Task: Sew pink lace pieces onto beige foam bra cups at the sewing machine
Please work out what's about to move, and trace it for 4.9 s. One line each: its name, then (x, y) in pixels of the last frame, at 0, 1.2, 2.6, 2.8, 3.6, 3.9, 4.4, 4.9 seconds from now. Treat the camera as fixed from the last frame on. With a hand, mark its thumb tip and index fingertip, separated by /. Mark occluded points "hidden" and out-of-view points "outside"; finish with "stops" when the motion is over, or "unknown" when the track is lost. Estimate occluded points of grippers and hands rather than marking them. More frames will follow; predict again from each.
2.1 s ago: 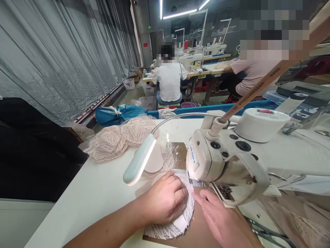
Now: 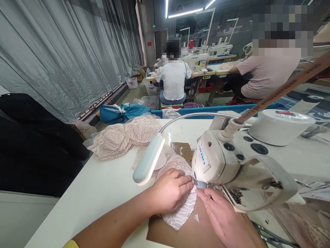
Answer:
beige foam bra cup with pink lace: (178, 193) (175, 182) (174, 176) (175, 180) (179, 181) stops
left hand: (189, 194)/(194, 188) (196, 212)/(198, 193) unknown
right hand: (211, 203)/(196, 189) (213, 204)/(198, 191) (199, 214)/(197, 204) (201, 221)/(200, 212) (205, 232)/(194, 224) (207, 235)/(193, 225) (213, 226)/(195, 215) (214, 227)/(198, 221)

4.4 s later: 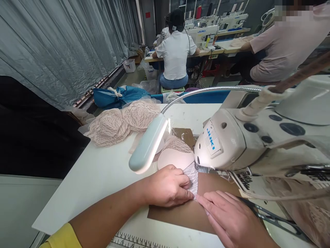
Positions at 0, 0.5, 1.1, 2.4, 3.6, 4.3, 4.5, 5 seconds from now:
beige foam bra cup with pink lace: (179, 164) (179, 164) (179, 162) (174, 154) (180, 181) (174, 178) stops
left hand: (191, 201)/(192, 198) (191, 184)/(196, 177) (191, 184)/(197, 174) (187, 174)/(193, 169) (192, 197)/(182, 182) (202, 205)/(191, 200) (196, 199)/(190, 196) (195, 194)/(198, 185)
right hand: (213, 207)/(195, 197) (214, 208)/(199, 203) (214, 202)/(197, 193) (218, 186)/(198, 173) (218, 186)/(202, 176) (213, 195)/(206, 200) (212, 196)/(210, 206) (216, 196)/(204, 197)

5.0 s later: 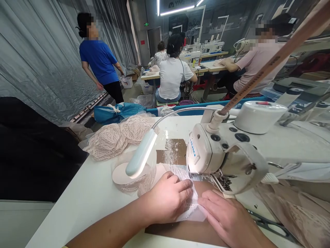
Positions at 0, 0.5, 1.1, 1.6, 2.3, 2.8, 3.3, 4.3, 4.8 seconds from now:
beige foam bra cup with pink lace: (170, 187) (170, 184) (169, 176) (168, 171) (164, 162) (178, 233) (172, 223) (175, 238) outside
dark metal scissors: (269, 225) (269, 225) (269, 225) (269, 225) (269, 225) hidden hidden hidden (203, 207)
left hand: (189, 202)/(192, 193) (188, 198)/(193, 188) (182, 190)/(189, 182) (178, 184)/(184, 179) (174, 176)/(177, 170) (177, 228)/(184, 205) (172, 195)/(171, 187) (185, 209)/(188, 204) (164, 211)/(174, 193)
right hand: (209, 203)/(198, 206) (209, 200)/(195, 195) (210, 198)/(193, 188) (209, 196)/(192, 184) (215, 200)/(200, 188) unknown

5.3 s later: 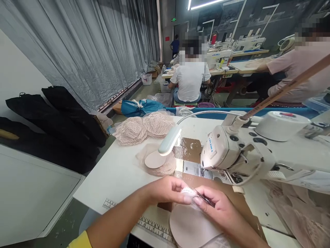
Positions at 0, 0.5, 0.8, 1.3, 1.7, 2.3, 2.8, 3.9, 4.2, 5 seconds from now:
beige foam bra cup with pink lace: (195, 225) (197, 225) (197, 225) (197, 225) (197, 224) (188, 216) (209, 222) stops
beige foam bra cup with pink lace: (156, 161) (156, 161) (156, 161) (156, 161) (156, 161) (161, 164) (165, 196) (173, 211) (173, 211) (167, 205)
dark metal scissors: (205, 199) (208, 199) (207, 200) (208, 196) (206, 201) (185, 222) (201, 189) (202, 195) (201, 189) (201, 192)
left hand: (190, 203)/(190, 197) (199, 199)/(197, 203) (199, 200)/(190, 206) (199, 197)/(194, 204) (200, 200)/(187, 205) (172, 163)/(170, 153) (179, 174)/(178, 175) (191, 196)/(191, 196) (192, 197)/(190, 197) (184, 193)/(183, 188)
right hand: (194, 195)/(193, 203) (202, 197)/(194, 191) (198, 197)/(194, 201) (202, 194)/(196, 193) (199, 197)/(192, 198) (201, 224)/(189, 221) (190, 193)/(185, 177) (193, 192)/(186, 189) (194, 187)/(191, 189) (187, 185)/(191, 195)

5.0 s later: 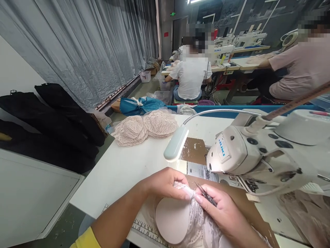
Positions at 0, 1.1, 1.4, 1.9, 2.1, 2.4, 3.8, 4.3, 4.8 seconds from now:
beige foam bra cup with pink lace: (221, 238) (221, 238) (221, 238) (221, 238) (221, 238) (221, 238) (221, 238) (221, 238) (166, 188)
beige foam bra cup with pink lace: (174, 218) (175, 221) (174, 222) (177, 219) (178, 218) (179, 220) (185, 217) (184, 217) (142, 194)
dark metal scissors: (207, 196) (202, 200) (197, 195) (205, 200) (204, 192) (206, 201) (211, 198) (194, 187) (177, 176)
left hand: (191, 200)/(189, 194) (199, 207)/(189, 203) (201, 211)/(194, 206) (191, 198)/(190, 195) (194, 197)/(194, 196) (197, 202)/(195, 201) (182, 166)/(183, 177) (187, 207)/(188, 190) (141, 183)/(138, 180)
right hand: (194, 191)/(198, 202) (198, 197)/(194, 201) (196, 193)/(194, 199) (194, 196)/(190, 198) (201, 193)/(195, 190) (200, 198)/(193, 195) (199, 194)/(203, 204) unknown

